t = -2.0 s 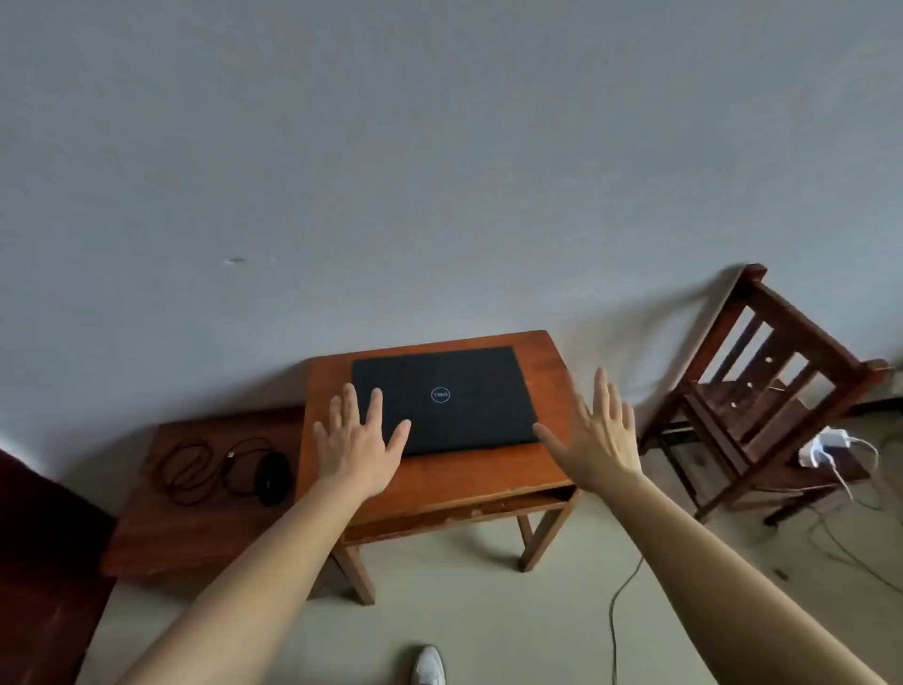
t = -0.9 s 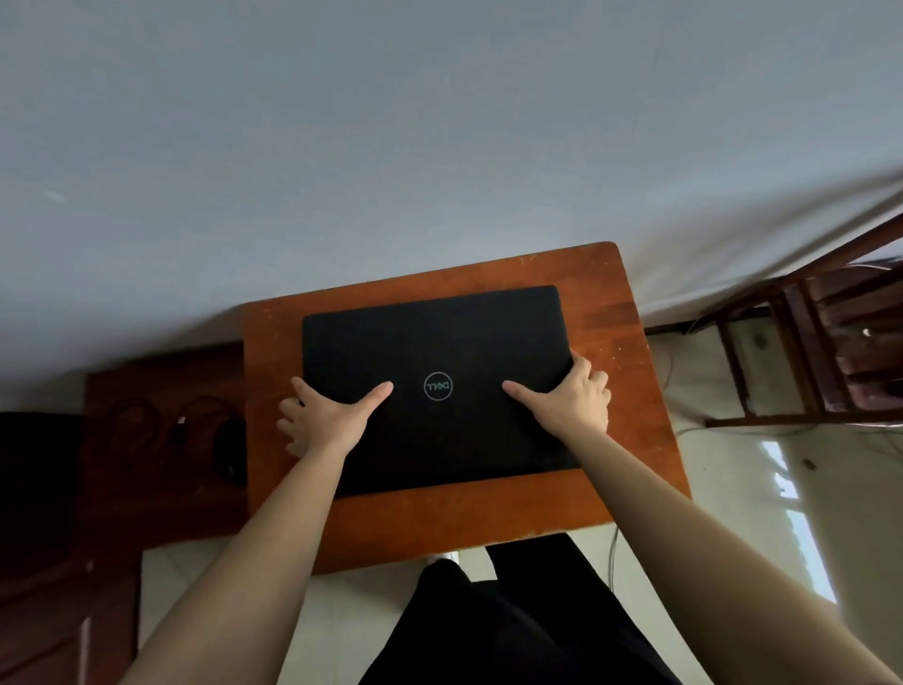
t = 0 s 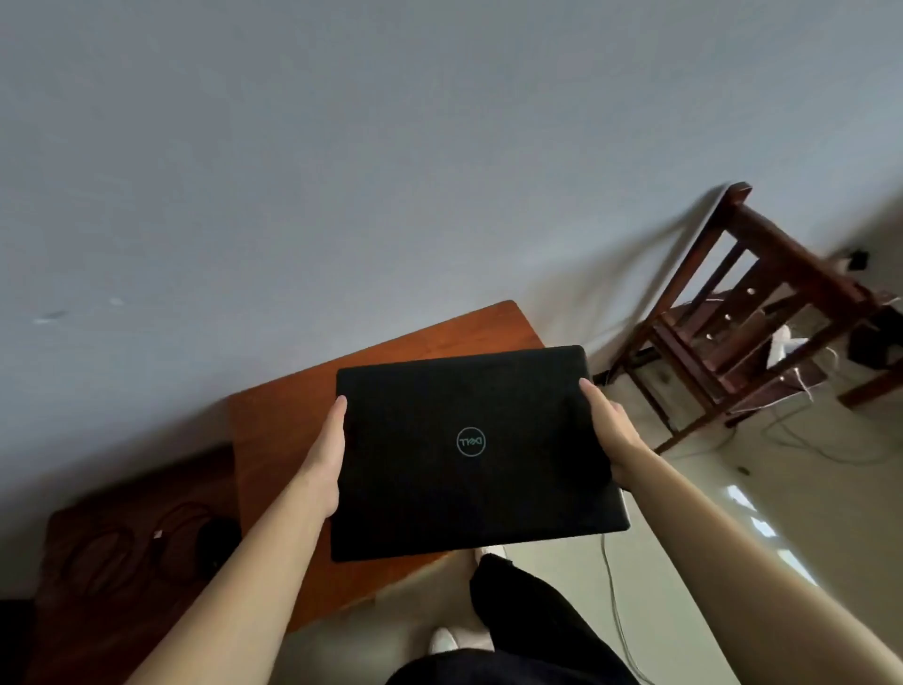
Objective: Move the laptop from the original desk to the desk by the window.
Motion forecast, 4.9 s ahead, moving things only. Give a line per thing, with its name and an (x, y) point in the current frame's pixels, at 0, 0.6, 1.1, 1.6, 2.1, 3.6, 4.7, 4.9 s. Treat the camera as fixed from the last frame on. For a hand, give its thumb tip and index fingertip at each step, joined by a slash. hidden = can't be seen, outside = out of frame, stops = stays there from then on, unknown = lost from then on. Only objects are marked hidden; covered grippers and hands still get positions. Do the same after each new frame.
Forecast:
black Dell laptop: (471, 449) (825, 587) outside outside outside outside outside outside
left hand: (350, 394)/(361, 421) (702, 410)/(678, 440) outside outside outside outside outside outside
right hand: (579, 378)/(580, 405) outside outside outside outside outside outside outside

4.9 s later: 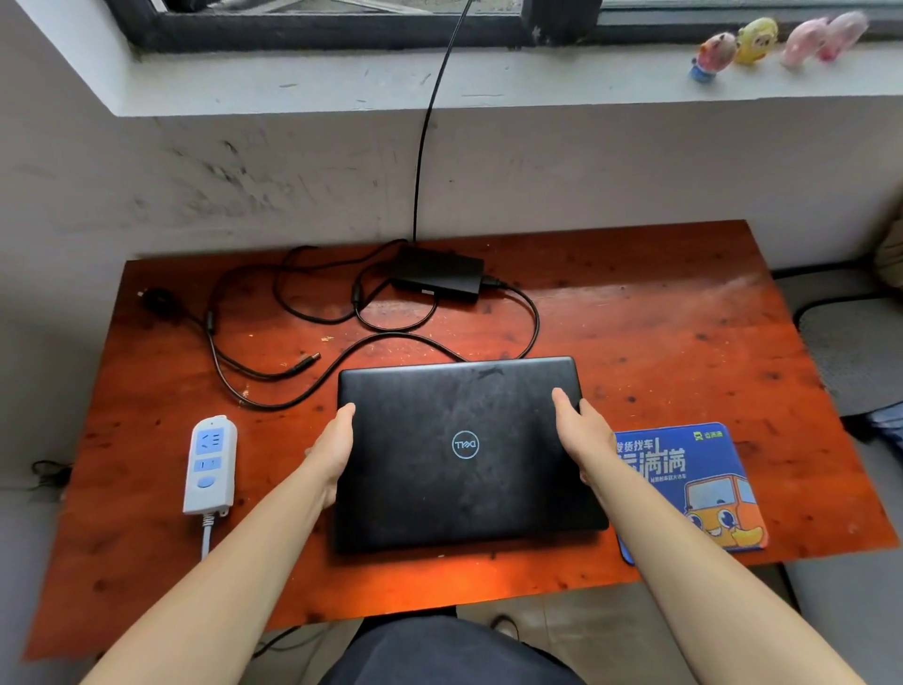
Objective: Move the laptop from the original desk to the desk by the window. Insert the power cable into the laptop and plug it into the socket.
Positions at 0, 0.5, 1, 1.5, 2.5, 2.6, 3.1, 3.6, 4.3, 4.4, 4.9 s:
black power cable with adapter: (367, 306) (367, 306) (367, 306) (367, 306) (337, 310) (333, 309) (341, 319) stops
left hand: (351, 402)/(349, 425) (349, 423)/(334, 414) (265, 515)/(220, 475) (228, 407)/(210, 388) (286, 376)/(282, 350) (291, 380)/(291, 362) (309, 408)/(310, 399) (309, 395)/(317, 384) (314, 393)/(325, 383) stops
right hand: (559, 387)/(582, 399) (545, 396)/(574, 366) (452, 458)/(467, 393) (337, 398)/(343, 362) (353, 338)/(353, 318) (361, 355)/(368, 338) (374, 371)/(385, 359) stops

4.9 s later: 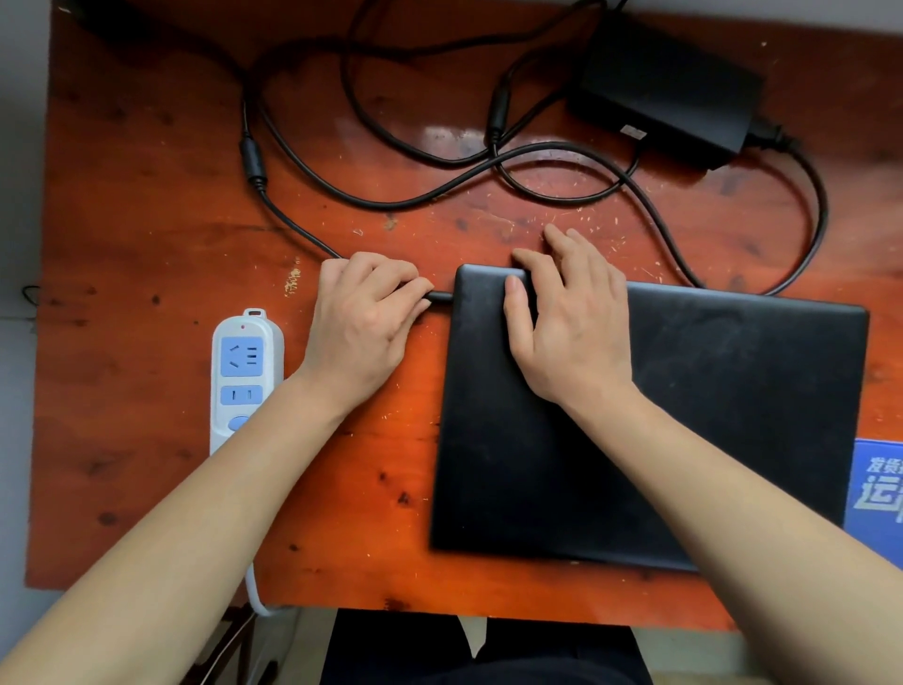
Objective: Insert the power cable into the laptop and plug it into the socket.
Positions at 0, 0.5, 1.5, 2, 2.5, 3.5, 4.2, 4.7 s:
black power cable with adapter: (466, 162) (470, 170) (456, 138) (447, 156) (468, 170) (428, 224) (450, 240) (450, 250)
white power strip with blue sockets: (246, 387) (246, 387) (246, 387) (246, 387) (238, 397) (134, 457) (127, 463) (110, 463)
left hand: (418, 292)/(420, 279) (422, 298)/(424, 281) (216, 239)/(142, 197) (215, 241)/(146, 197) (280, 431)/(215, 399) (152, 508)/(42, 442) (161, 529)/outside (148, 524)/outside
right hand: (522, 278)/(531, 252) (523, 281)/(533, 253) (201, 61)/(202, 0) (260, 86)/(254, 106) (319, 327)/(299, 337) (217, 497)/(258, 565) (187, 550)/(198, 502) (165, 563)/(191, 483)

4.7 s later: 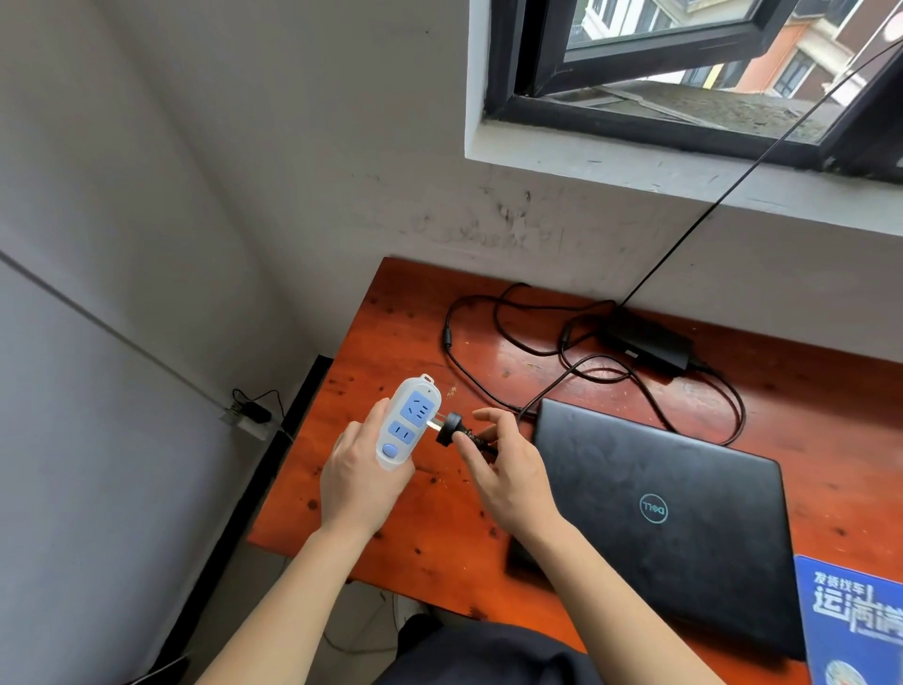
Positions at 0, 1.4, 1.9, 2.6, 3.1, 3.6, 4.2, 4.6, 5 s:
white power strip with blue sockets: (405, 425) (397, 394) (409, 394) (406, 389) (426, 386) (422, 393) (410, 398) (428, 391) (441, 381)
left hand: (413, 454)/(382, 400) (410, 423)/(370, 374) (426, 426)/(383, 378) (416, 430)/(378, 379) (418, 430)/(403, 381) (416, 357)/(432, 345) (399, 338)/(431, 323) (422, 328)/(445, 311) (453, 418)/(435, 364)
right hand: (459, 436)/(470, 414) (476, 399)/(482, 376) (462, 400)/(459, 407) (454, 394)/(456, 404) (464, 386)/(476, 411) (470, 386)/(475, 405) (450, 378)/(468, 398) (470, 381)/(473, 394) (518, 373)/(507, 379)

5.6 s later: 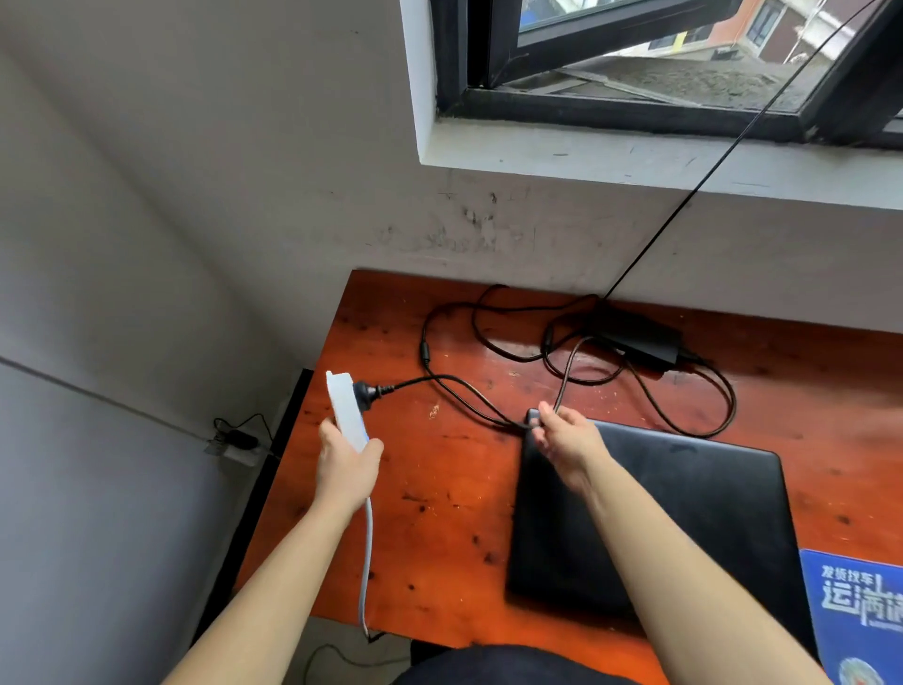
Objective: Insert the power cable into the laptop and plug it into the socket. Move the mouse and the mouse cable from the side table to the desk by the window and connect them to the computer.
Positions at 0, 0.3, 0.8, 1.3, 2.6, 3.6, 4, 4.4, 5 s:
black power cable with adapter: (547, 363) (536, 352) (535, 364) (538, 385) stops
white power strip with blue sockets: (348, 421) (366, 428) stops
left hand: (376, 441)/(342, 420) (390, 440)/(354, 423) (382, 431)/(342, 410) (304, 304)/(263, 255) unknown
right hand: (538, 407)/(536, 415) (541, 359)/(543, 353) (530, 389)/(553, 389) (439, 285)/(468, 226) unknown

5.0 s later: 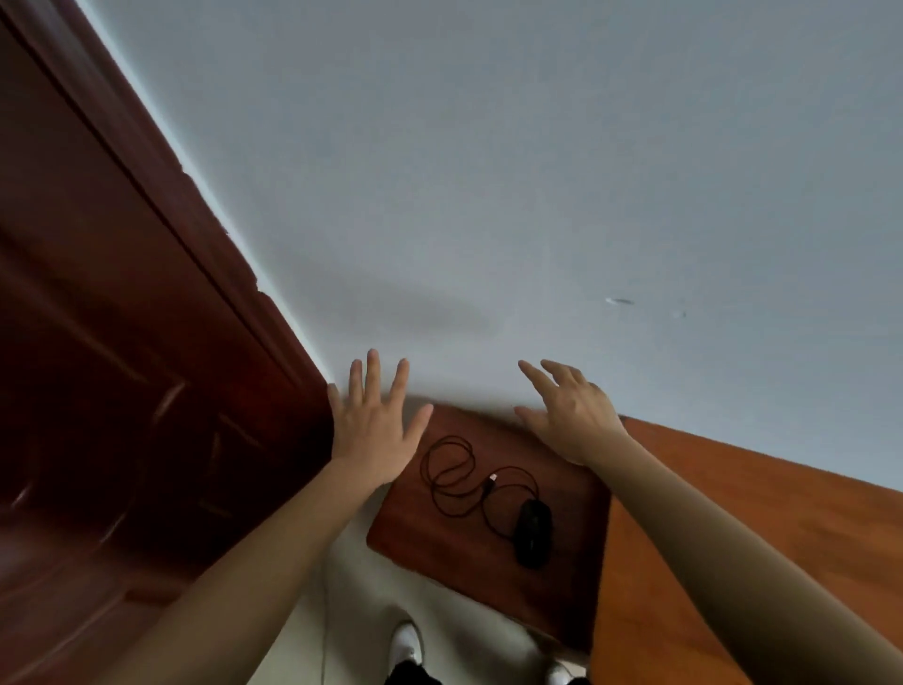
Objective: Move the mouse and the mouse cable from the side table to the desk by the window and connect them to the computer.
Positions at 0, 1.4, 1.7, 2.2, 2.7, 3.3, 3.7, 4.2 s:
black wired mouse: (532, 532) (536, 532) (554, 476) (700, 401) hidden hidden hidden hidden
left hand: (426, 403)/(398, 359) (453, 519)/(452, 516) (435, 451)/(442, 436) (472, 322)/(476, 330) outside unknown
right hand: (520, 407)/(526, 359) (510, 541)/(556, 517) (528, 491)/(571, 464) (648, 414)/(740, 388) unknown

